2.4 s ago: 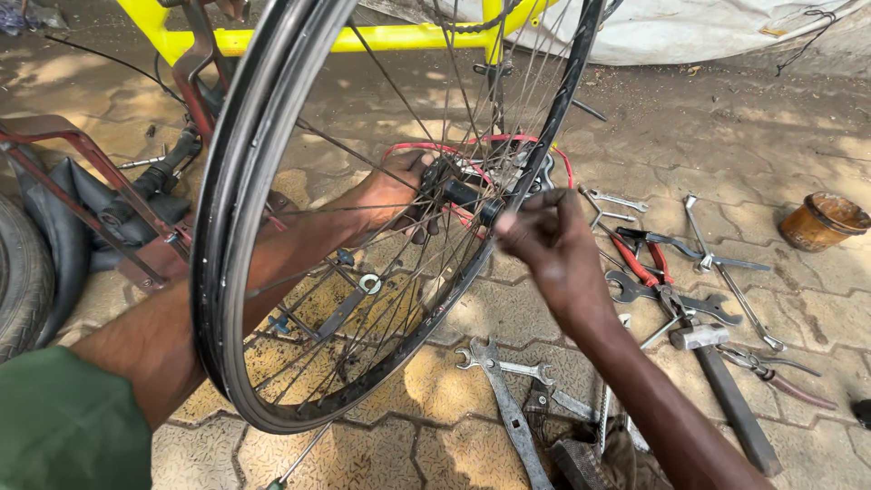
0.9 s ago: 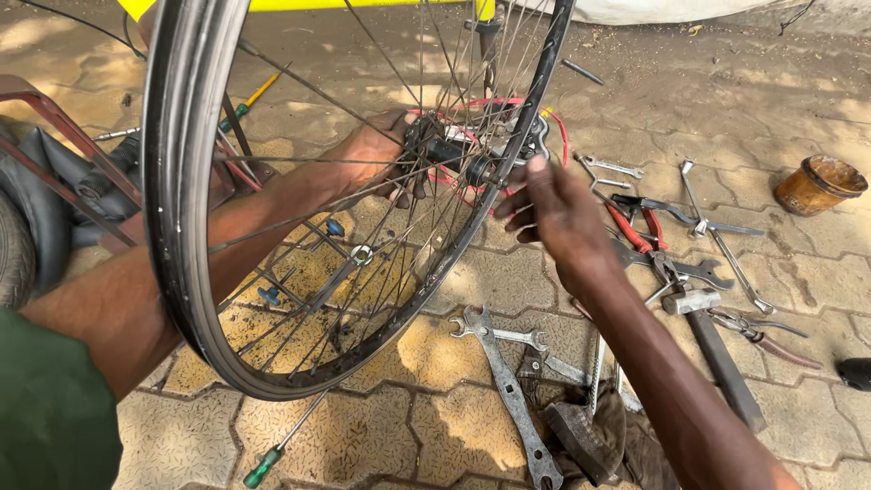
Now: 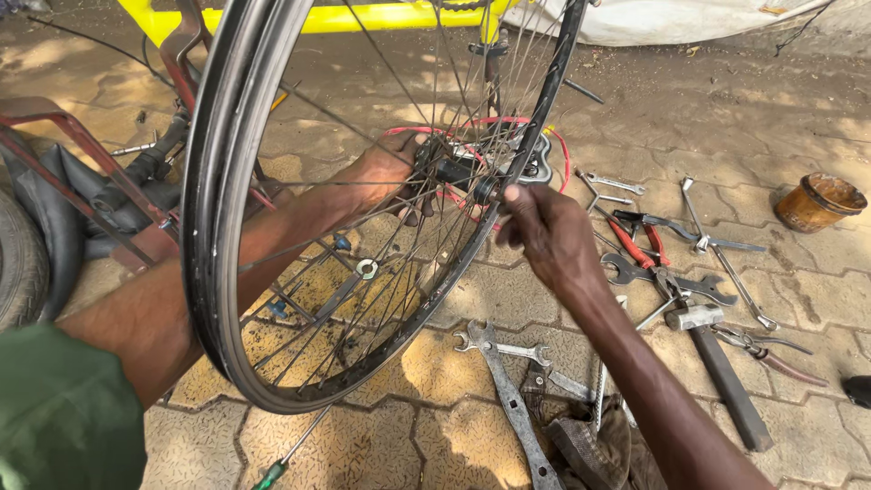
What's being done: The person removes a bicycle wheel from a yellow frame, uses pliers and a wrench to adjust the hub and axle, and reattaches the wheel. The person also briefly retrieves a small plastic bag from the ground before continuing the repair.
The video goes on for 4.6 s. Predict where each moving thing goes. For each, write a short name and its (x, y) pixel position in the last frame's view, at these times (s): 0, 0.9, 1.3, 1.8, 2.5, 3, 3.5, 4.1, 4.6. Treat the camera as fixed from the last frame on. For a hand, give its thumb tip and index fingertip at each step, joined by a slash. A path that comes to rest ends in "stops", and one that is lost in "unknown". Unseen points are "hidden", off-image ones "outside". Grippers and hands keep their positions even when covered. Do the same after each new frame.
small open-ended wrench: (509, 350) (509, 350) (509, 350) (509, 350) (509, 350) (509, 350) (496, 343) (534, 282) (511, 244)
threaded wheel axle: hidden hidden hidden hidden hidden (506, 196) (501, 194) (505, 206) (507, 218)
right hand: (511, 206)/(507, 208) (494, 218)/(521, 181) (513, 204)/(512, 213) (518, 201)/(509, 218) (501, 205)/(507, 197) (519, 242)/(529, 250) (511, 350)/(509, 346) (527, 278)/(511, 286) (495, 251)/(483, 262)

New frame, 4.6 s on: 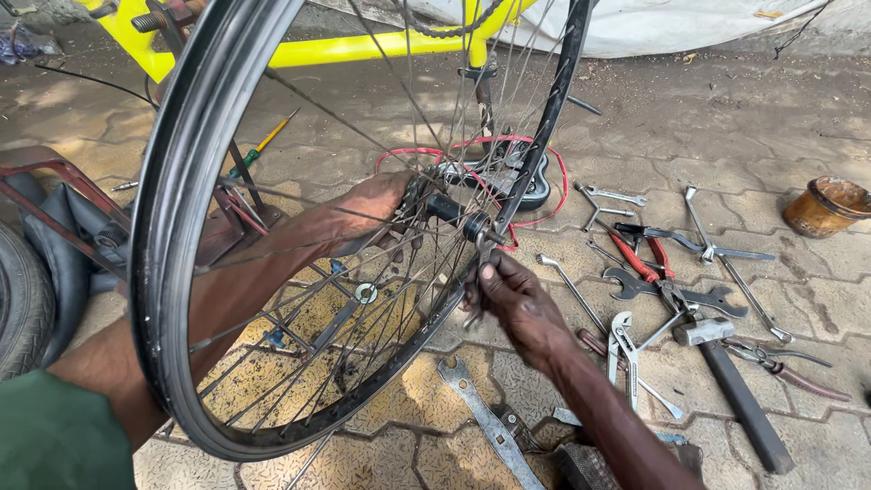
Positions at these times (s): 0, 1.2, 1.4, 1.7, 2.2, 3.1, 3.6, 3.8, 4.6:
small open-ended wrench: (482, 272) (555, 411) stops
long flat multi-size spanner: (491, 427) (481, 389) (510, 375) (482, 356) (512, 292) (501, 438) (499, 429) stops
threaded wheel axle: (495, 237) (495, 237) (499, 231) (501, 241) (501, 255) (501, 231) hidden hidden hidden
left hand: (412, 176)/(419, 187) (415, 168)/(431, 200) (417, 169)/(433, 200) (418, 172)/(434, 202) (423, 179)/(432, 197) (409, 170)/(430, 201) stops
right hand: (480, 272)/(468, 284) (485, 396)/(488, 387) (509, 355)/(495, 355) (484, 322)/(474, 322) (507, 292)/(497, 294) (471, 439)/(468, 438) (502, 229)/(505, 232) (506, 240)/(512, 229) (497, 233)/(500, 230)

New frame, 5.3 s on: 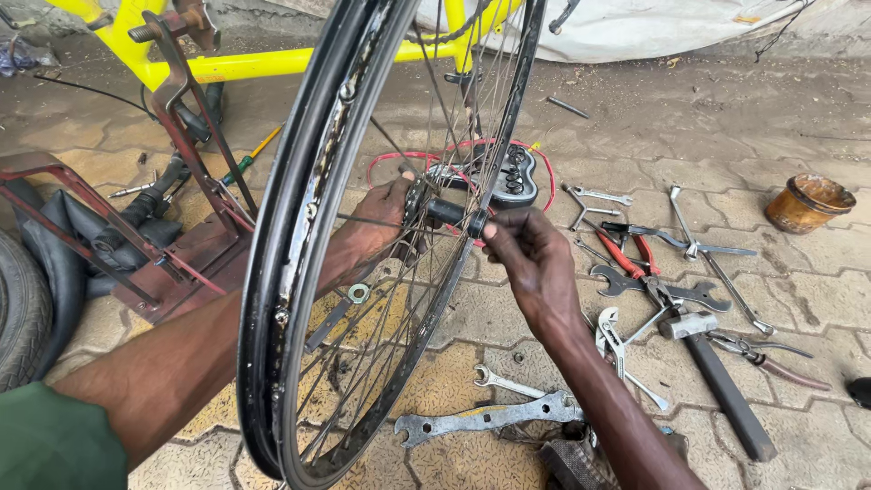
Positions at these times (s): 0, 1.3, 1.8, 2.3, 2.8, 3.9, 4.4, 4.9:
spoked bicycle wheel: (440, 211) (442, 214) (442, 211) (437, 211) (427, 214) (390, 266) (383, 286) (381, 289)
left hand: (409, 179)/(423, 203) (408, 181)/(429, 206) (407, 177)/(422, 208) (411, 169)/(428, 193) (400, 181)/(414, 199) (369, 270)/(386, 269) (374, 292)/(388, 291) (377, 294)/(390, 293)
right hand: (491, 233)/(491, 230) (493, 239)/(494, 229) (493, 240)/(494, 222) (486, 240)/(488, 231) (478, 248)/(481, 232) (434, 270)/(428, 259) (418, 276)/(416, 258) (406, 271)/(408, 266)

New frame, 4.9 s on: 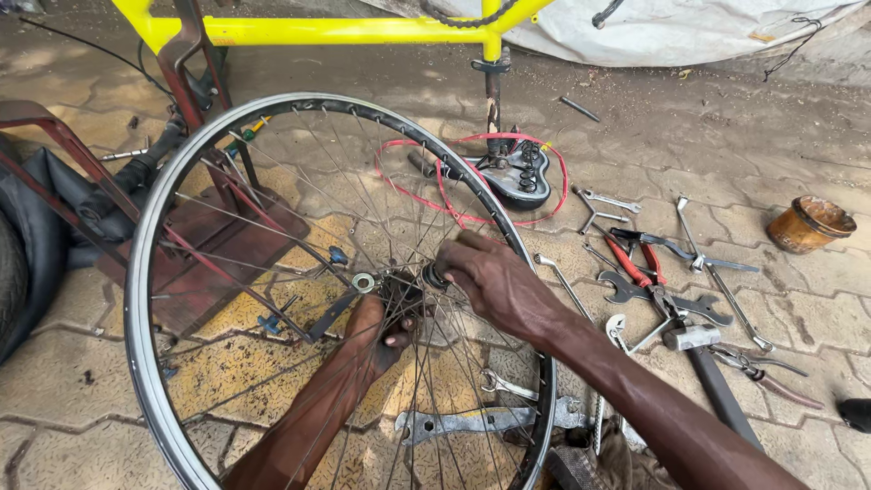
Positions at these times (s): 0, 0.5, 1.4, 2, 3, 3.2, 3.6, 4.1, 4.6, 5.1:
right hand: (444, 272)/(444, 266) (431, 281)/(440, 260) (447, 274)/(436, 265) (437, 276)/(436, 270) (422, 281)/(426, 257) (435, 278)/(415, 259) (431, 281)/(434, 264) (430, 293)/(426, 264) (440, 285)/(423, 259) (447, 279)/(430, 260)

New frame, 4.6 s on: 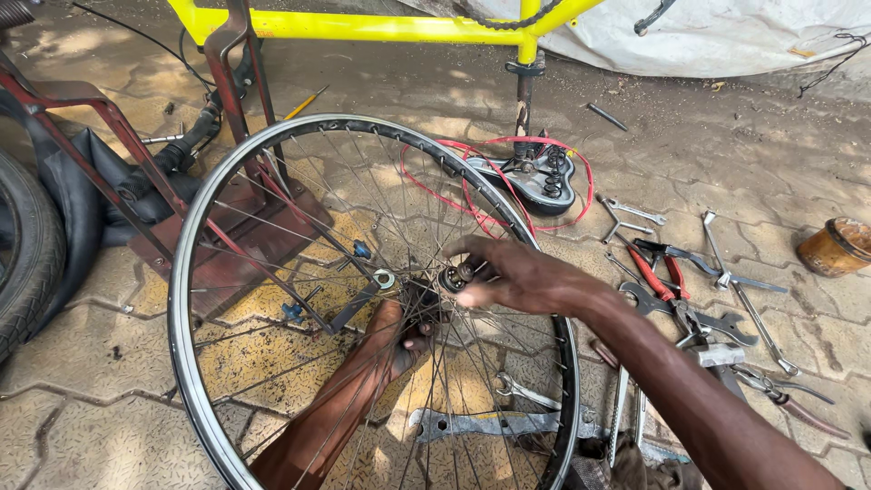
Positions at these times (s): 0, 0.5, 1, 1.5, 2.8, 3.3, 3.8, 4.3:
spoked bicycle wheel: (423, 294) (424, 293) (424, 287) (423, 273) stops
threaded wheel axle: (465, 272) (464, 270) (464, 263) (465, 248) (461, 248) (460, 252) (461, 254) (454, 256)
left hand: (414, 294)/(428, 297) (408, 289)/(429, 300) (414, 286)/(429, 293) (415, 273)/(430, 280) (415, 279)/(429, 280) (410, 282)/(420, 289) stops
right hand: (470, 287)/(453, 261) (476, 282)/(459, 262) (467, 281)/(451, 258) (469, 267)/(451, 251) (468, 268)/(448, 245) (463, 270)/(448, 239) (462, 265)/(452, 239) (470, 258)/(455, 249)

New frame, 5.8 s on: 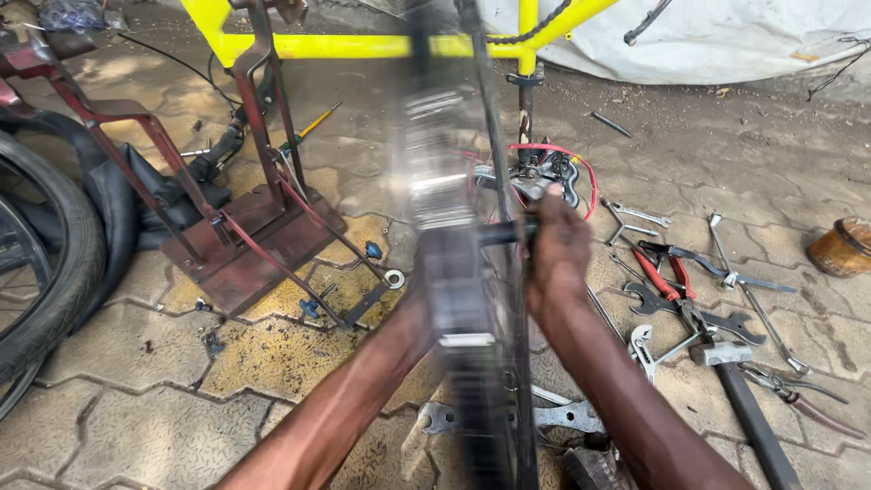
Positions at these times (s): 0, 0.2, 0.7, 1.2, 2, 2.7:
spoked bicycle wheel: (476, 237) (561, 246) (566, 322) (558, 316) (575, 319) (584, 308)
threaded wheel axle: hidden hidden hidden (535, 247) (390, 474) hidden
left hand: (453, 228)/(471, 242) (514, 220)/(525, 233) (544, 287)/(539, 299) (499, 209)/(496, 235) (363, 438)/(368, 452) (431, 362)/(429, 352)
right hand: (549, 192)/(537, 205) (616, 209)/(594, 219) (558, 324)/(548, 318) (562, 334)/(552, 328) (585, 324)/(574, 321) (583, 334)/(572, 329)

